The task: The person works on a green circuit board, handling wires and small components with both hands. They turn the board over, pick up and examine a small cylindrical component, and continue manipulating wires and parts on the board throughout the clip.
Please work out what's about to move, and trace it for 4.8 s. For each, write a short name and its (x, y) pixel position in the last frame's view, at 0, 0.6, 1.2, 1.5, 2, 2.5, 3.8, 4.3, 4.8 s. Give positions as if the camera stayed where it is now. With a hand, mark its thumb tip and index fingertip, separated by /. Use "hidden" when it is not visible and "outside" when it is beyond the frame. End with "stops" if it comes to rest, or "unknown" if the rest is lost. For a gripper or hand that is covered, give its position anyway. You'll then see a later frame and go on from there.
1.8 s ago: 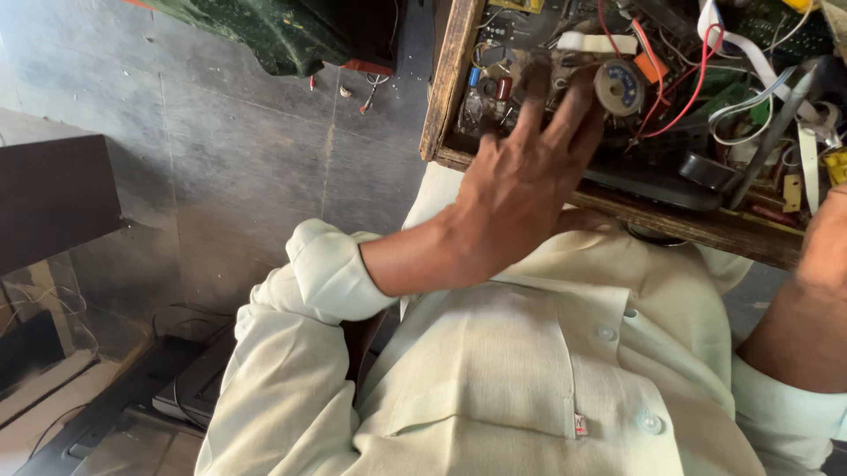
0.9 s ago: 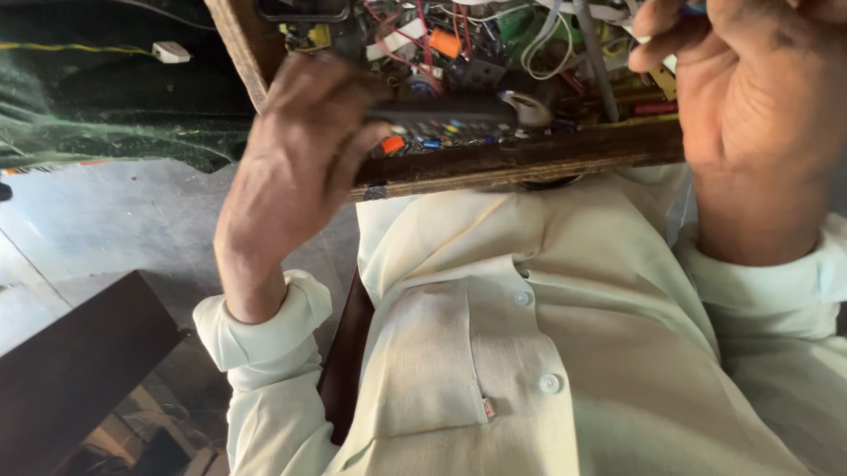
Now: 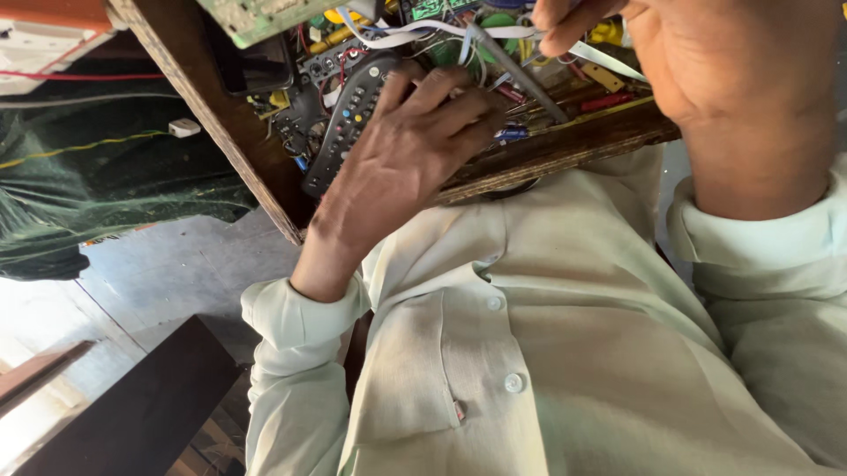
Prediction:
large green circuit board: (271, 16) (260, 22) (265, 17) outside hidden hidden hidden hidden (215, 45)
black remote with coloured buttons: (347, 122) (337, 94) hidden hidden hidden hidden (355, 146) stops
roll of black tape: (414, 132) (371, 133) stops
yellow-handled screwdriver: hidden hidden hidden hidden hidden hidden hidden (659, 60) (617, 49)
left hand: (456, 152)/(482, 123) (355, 136)/(363, 98) (430, 133)/(390, 52) (353, 74)/(419, 66) (274, 82)/(373, 49) (198, 73)/(340, 44) (154, 69)/(176, 74) (136, 66)/(174, 51) (122, 85)/(144, 53)
right hand: (617, 4)/(597, 24) (605, 4)/(589, 32) outside/(570, 13) (557, 12)/(574, 41) (544, 131)/(503, 39) (653, 119)/(587, 30) unknown

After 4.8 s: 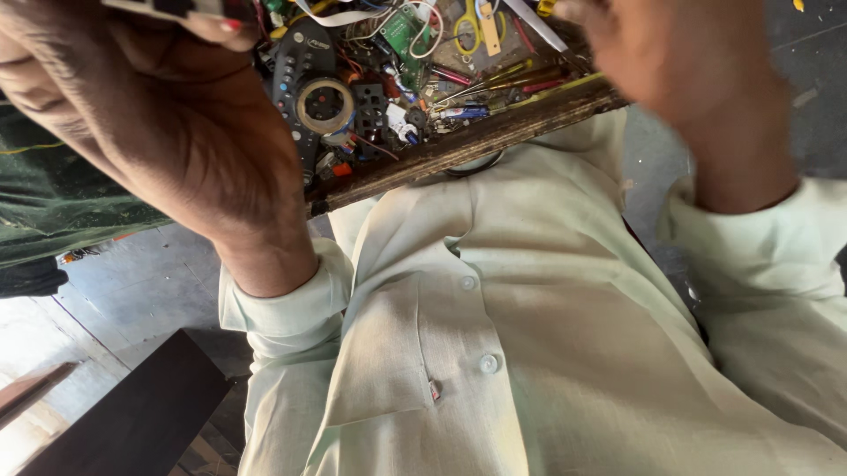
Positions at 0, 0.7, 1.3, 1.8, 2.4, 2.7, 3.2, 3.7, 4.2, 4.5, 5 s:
large green circuit board: (165, 7) outside outside outside outside outside outside outside outside outside outside
small dark cylindrical component: hidden hidden hidden hidden hidden hidden hidden hidden (529, 43) (477, 49) (480, 17)
yellow-handled screwdriver: (553, 8) (513, 54) (487, 83) stops
beige holder with blue batteries: hidden outside outside (453, 5) stops
left hand: (72, 42)/(94, 12) (37, 58)/(24, 13) (35, 48)/outside (22, 40)/outside outside outside outside outside (432, 26)/outside (465, 64)/outside (456, 37)/outside
right hand: (590, 35)/(585, 7) (459, 68)/(443, 39) (548, 47)/outside outside outside outside outside outside (556, 30)/(529, 24) (505, 38)/(500, 28) (531, 27)/(505, 0)

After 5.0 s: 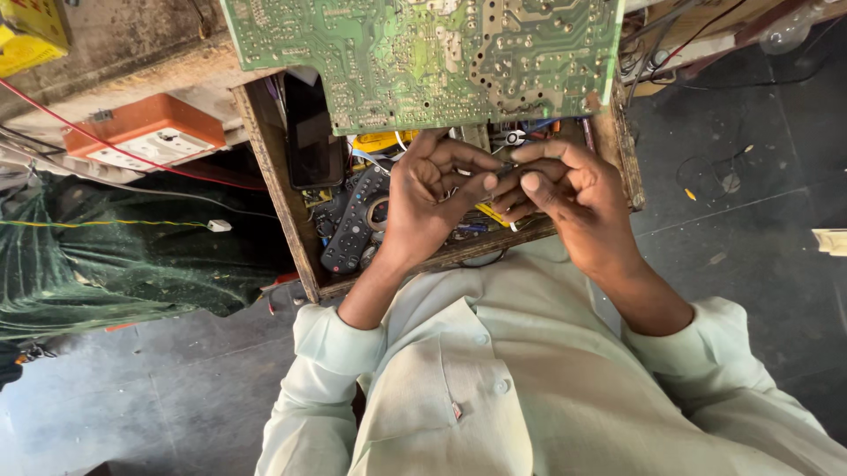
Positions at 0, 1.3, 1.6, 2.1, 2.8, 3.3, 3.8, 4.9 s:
large green circuit board: (430, 46) outside (450, 38) (469, 10) outside outside (468, 2) outside
small dark cylindrical component: (504, 172) (476, 184) (486, 195) (488, 206) (483, 211) (485, 217) (470, 210) (464, 216)
left hand: (492, 179)/(469, 155) (468, 179)/(466, 164) (476, 190)/(468, 165) (474, 205)/(463, 136) (477, 212)/(463, 123) (480, 213)/(466, 126) (462, 207)/(444, 127) (453, 213)/(436, 134)
right hand: (531, 178)/(515, 167) (509, 153)/(529, 161) (515, 161)/(527, 155) (532, 130)/(563, 89) (629, 117)/(679, 37) (633, 101)/outside (606, 114)/(610, 50) (580, 127)/(584, 77)

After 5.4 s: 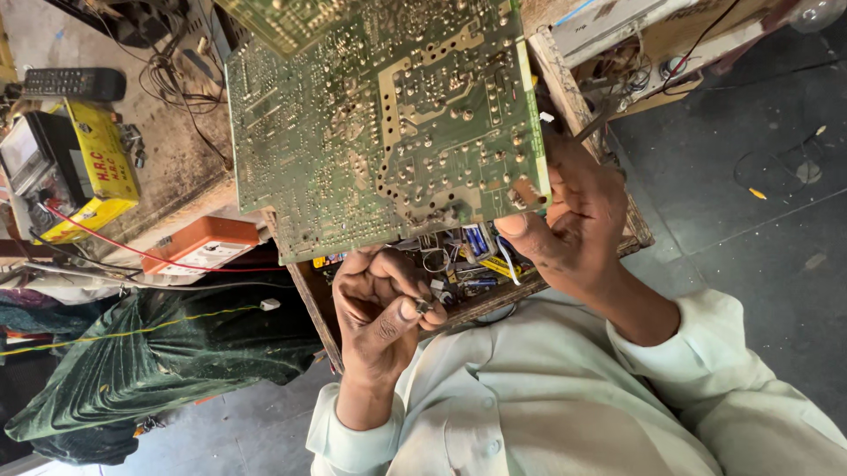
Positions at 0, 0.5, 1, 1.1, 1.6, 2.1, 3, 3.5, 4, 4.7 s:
large green circuit board: (384, 130) (384, 120) (371, 107) (375, 111) (376, 126) (374, 129) (372, 117) (374, 120) (384, 127) (423, 136)
small dark cylindrical component: (422, 305) (432, 297) (435, 282) (434, 289) (430, 294) (428, 295) (442, 285) (485, 278) (495, 271) (521, 268)
left hand: (412, 304)/(393, 232) (419, 294)/(402, 246) (424, 279)/(406, 238) (420, 282)/(402, 233) (419, 292)/(401, 247) (417, 295)/(393, 233) (432, 284)/(413, 259) (472, 277)/(467, 270) (484, 272)/(482, 269) (503, 270)/(470, 220)
right hand: (509, 222)/(513, 144) (518, 220)/(518, 160) (527, 197)/(513, 156) (541, 192)/(518, 171) (516, 221)/(507, 151) (507, 218)/(503, 163) (528, 213)/(524, 155) (565, 191)/(550, 150) (551, 201)/(556, 174) (565, 200)/(586, 174)

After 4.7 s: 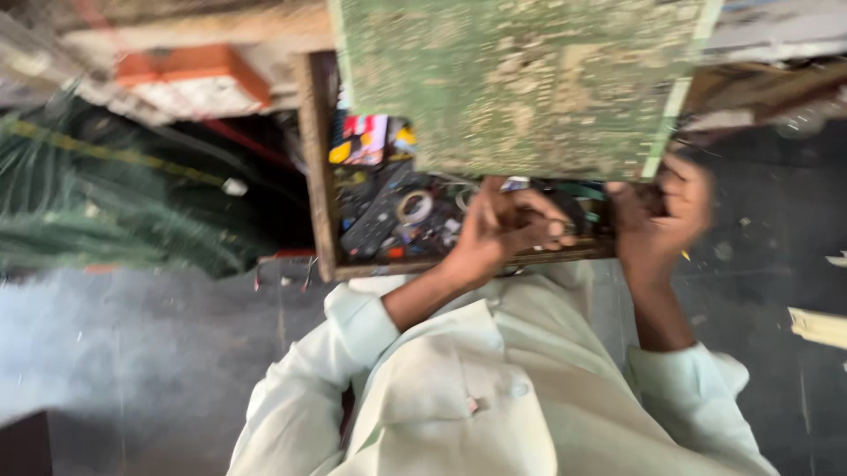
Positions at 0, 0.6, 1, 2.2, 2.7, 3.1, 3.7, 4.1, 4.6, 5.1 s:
large green circuit board: (523, 69) (540, 84) (538, 86) (496, 98) (490, 96) (510, 66) (550, 36) stops
small dark cylindrical component: (566, 230) (570, 234) (569, 235) (563, 243) (582, 234) (638, 186) (697, 163) (692, 158) (683, 164) (684, 159)
left hand: (550, 226)/(531, 171) (551, 231)/(539, 179) (552, 235)/(538, 170) (551, 236)/(526, 158) (547, 222)/(526, 179) (515, 173)/(543, 187) (533, 160)/(553, 173) stops
right hand: (619, 185)/(645, 169) (632, 183)/(635, 180) (627, 181)/(620, 175) (616, 200)/(657, 175) (583, 230)/(589, 221) (638, 192)/(637, 189) (707, 184)/(686, 160) (700, 180)/(675, 160) (686, 182)/(668, 162) (688, 177)/(675, 160)

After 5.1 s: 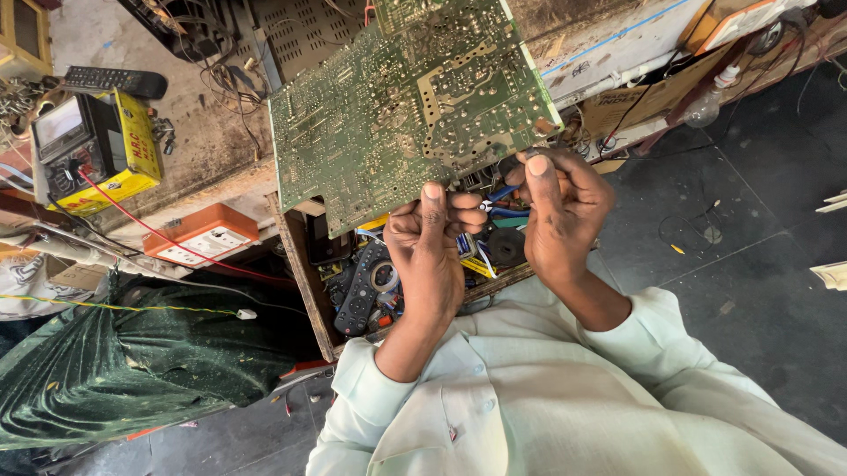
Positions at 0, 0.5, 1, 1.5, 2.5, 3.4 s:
large green circuit board: (408, 112) (402, 118) (388, 119) (395, 121) (391, 121) (393, 129)
left hand: (429, 191)/(451, 193) (427, 192)/(445, 193) (423, 193)/(451, 205) (427, 194)/(457, 205) stops
right hand: (537, 163)/(529, 156) (532, 158)/(554, 103) (522, 160)/(545, 124) (537, 169)/(543, 113) (520, 176)/(530, 148) (519, 178)/(532, 153)

